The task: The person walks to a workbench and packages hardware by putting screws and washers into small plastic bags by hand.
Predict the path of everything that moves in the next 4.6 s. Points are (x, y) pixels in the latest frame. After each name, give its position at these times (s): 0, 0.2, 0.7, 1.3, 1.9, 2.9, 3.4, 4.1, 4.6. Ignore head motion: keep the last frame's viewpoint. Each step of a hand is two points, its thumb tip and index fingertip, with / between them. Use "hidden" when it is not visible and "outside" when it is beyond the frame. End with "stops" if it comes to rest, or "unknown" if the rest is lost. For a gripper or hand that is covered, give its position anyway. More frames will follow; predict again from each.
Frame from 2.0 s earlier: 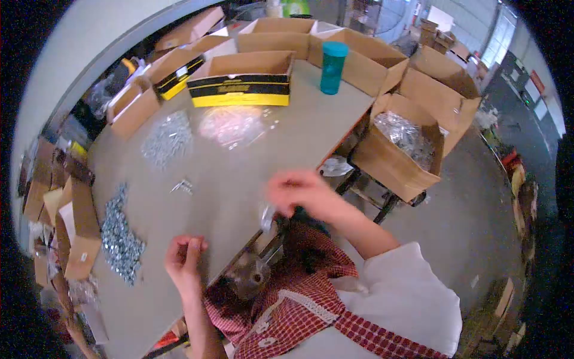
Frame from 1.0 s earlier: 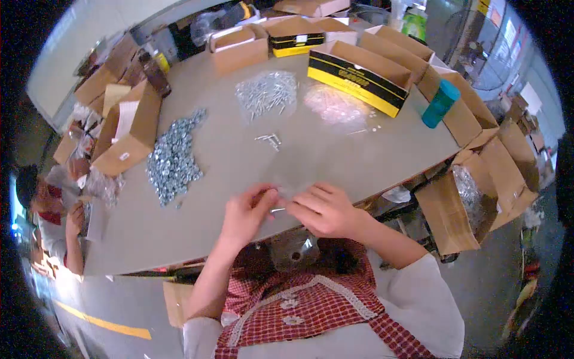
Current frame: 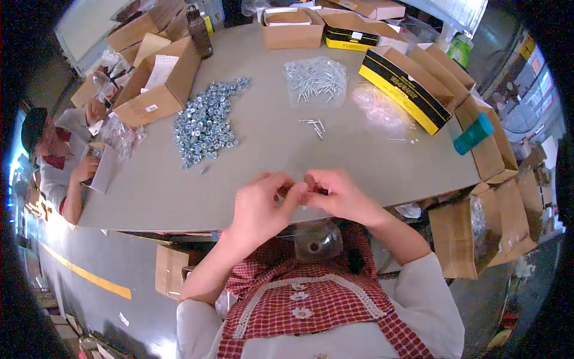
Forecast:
small clear zip bag with white washers: (302, 191) (302, 190) (301, 201) (291, 182) (292, 168) hidden hidden hidden hidden
small bunch of silver screws: (315, 126) (315, 126) (315, 126) (315, 126) (315, 126) (317, 143) (324, 201) hidden hidden
left hand: (299, 188)/(291, 188) (303, 189)/(297, 195) (295, 197)/(296, 200) (281, 178)/(282, 184) (262, 164)/(262, 159) (319, 257)/(312, 242) (337, 259)/(330, 244) (335, 262)/(330, 241) (334, 260)/(329, 237)
right hand: (302, 199)/(309, 195) (296, 205)/(301, 200) (301, 202)/(313, 202) (313, 194)/(305, 184) (328, 197)/(310, 176) (320, 148)/(316, 142) (313, 211)/(305, 209) (254, 185)/(240, 152) (255, 188)/(239, 158)

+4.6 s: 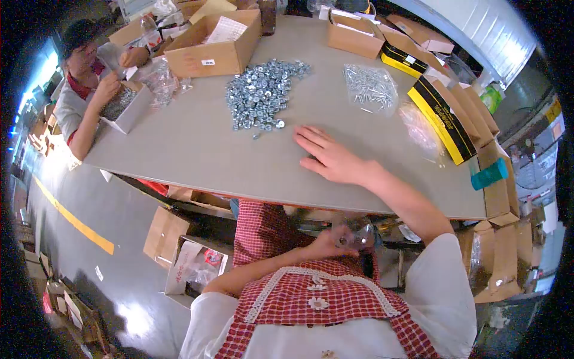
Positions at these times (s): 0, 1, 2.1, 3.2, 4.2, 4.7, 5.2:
small clear zip bag with white washers: hidden hidden (354, 137) (353, 130) (351, 133) (473, 219) hidden
left hand: (354, 256)/(352, 234) (350, 251)/(353, 239) (346, 89)/(376, 131) (347, 120)/(346, 120) (346, 117)/(347, 123) (367, 151)/(363, 155) (368, 153)/(365, 155)
right hand: (306, 167)/(299, 134) (370, 246)/(367, 243) (370, 138)/(370, 129) (360, 128)/(363, 122) (367, 124)/(366, 132) (477, 232)/(474, 226) (444, 176)/(445, 169)

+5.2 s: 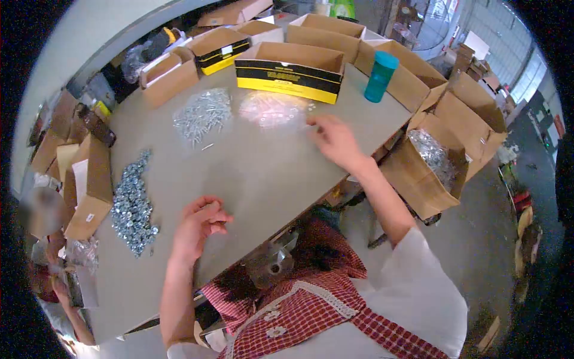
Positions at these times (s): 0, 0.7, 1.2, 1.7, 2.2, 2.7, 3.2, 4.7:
small clear zip bag with white washers: hidden (278, 130) (281, 133) (246, 160) (228, 188) (221, 188) (229, 201) (223, 224)
small clear zip bag with white washers: hidden hidden hidden hidden (251, 136) (249, 142) (253, 152) (253, 152)
left hand: (215, 203)/(219, 203) (212, 202)/(214, 198) (211, 201)/(210, 197) (211, 205)/(201, 191) (221, 212)/(211, 195) (228, 212)/(217, 196) (224, 222)/(223, 208) (217, 222)/(212, 220)
right hand: (320, 134)/(316, 127) (293, 135)/(291, 129) (291, 132)/(292, 127) (252, 152)/(254, 150) (262, 116)/(265, 109) (262, 163)/(259, 145) (257, 184)/(242, 166) (226, 224)/(215, 204)

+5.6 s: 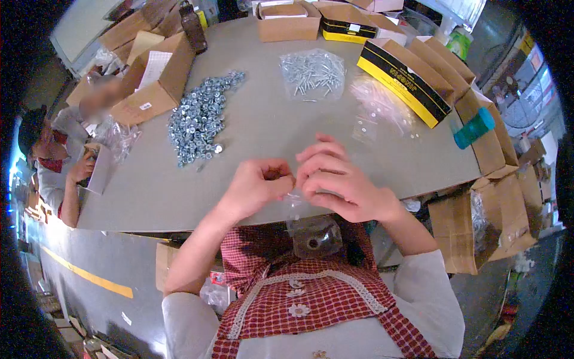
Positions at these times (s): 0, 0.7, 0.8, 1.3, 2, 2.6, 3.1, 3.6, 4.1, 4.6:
small clear zip bag with white washers: (294, 201) (280, 167) (276, 168) (263, 182) (250, 230) hidden hidden hidden hidden hidden
small bunch of silver screws: hidden hidden hidden hidden (309, 124) (312, 148) (312, 152) (314, 240) hidden hidden
left hand: (291, 182)/(291, 186) (258, 151)/(261, 154) (252, 152)/(254, 152) (269, 185)/(260, 176) (282, 242)/(271, 224) (304, 249)/(297, 243) (330, 254)/(327, 236) (334, 254)/(329, 235) (331, 244)/(323, 233) (333, 239)/(323, 219)
right hand: (313, 198)/(312, 193) (316, 202)/(292, 181) (320, 204)/(295, 182) (294, 180)/(279, 166) (289, 167)/(293, 127) (336, 155)/(319, 137) (328, 157)/(304, 141) (323, 215)/(308, 213) (223, 177)/(211, 146) (211, 191)/(192, 159)

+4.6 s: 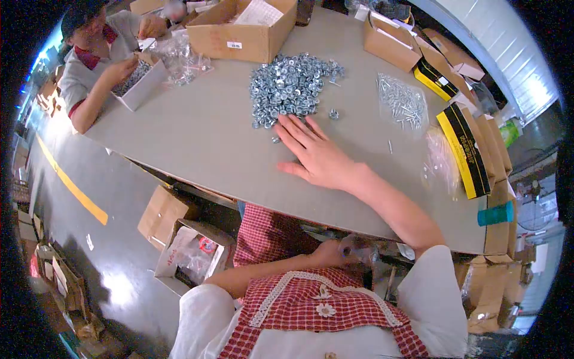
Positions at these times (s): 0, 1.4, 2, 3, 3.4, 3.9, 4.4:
small clear zip bag with white washers: hidden hidden (317, 250) (398, 244) (450, 259) hidden hidden
small clear zip bag with white washers: (428, 176) (428, 176) (428, 176) (428, 176) (428, 176) (417, 225) (388, 218)
left hand: (359, 259)/(354, 236) (355, 257)/(356, 244) (327, 267)/(333, 250) (391, 233)/(396, 233) (434, 212)/(435, 206) (429, 225)/(441, 224) (408, 222)/(415, 208)
right hand: (285, 169)/(282, 128) (389, 261)/(389, 245) (358, 261)/(354, 253) (402, 243)/(408, 234) (458, 257)/(455, 253) (446, 239)/(434, 234) (414, 228)/(410, 227)

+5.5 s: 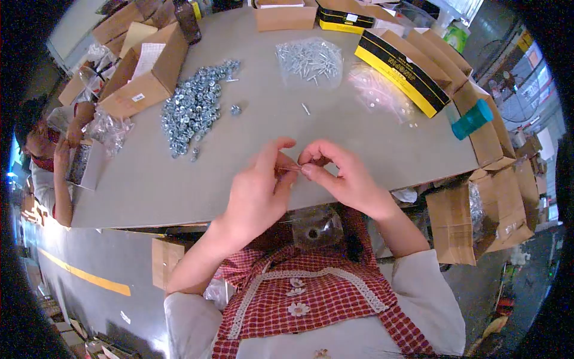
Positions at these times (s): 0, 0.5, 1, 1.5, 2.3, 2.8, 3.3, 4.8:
small clear zip bag with white washers: (298, 169) (295, 175) (299, 183) (292, 168) (254, 164) (219, 238) hidden hidden
handful of silver nuts: hidden hidden hidden hidden hidden (191, 120) (260, 160) (270, 167)
silver flange nut: hidden hidden hidden hidden hidden hidden (274, 130) (308, 148)
left hand: (288, 176)/(289, 146) (283, 169)/(280, 159) (294, 171)/(292, 180) (278, 154)/(281, 167) (229, 183)/(220, 156) (230, 239)/(217, 238) (316, 244)/(310, 227) (330, 237)/(320, 224)
right hand: (305, 171)/(305, 161) (300, 183)/(310, 185) (301, 180)/(308, 181) (310, 180)/(306, 168) (274, 198)/(257, 181) (190, 165)/(184, 128) (273, 203)/(254, 159) (314, 155)/(304, 139)

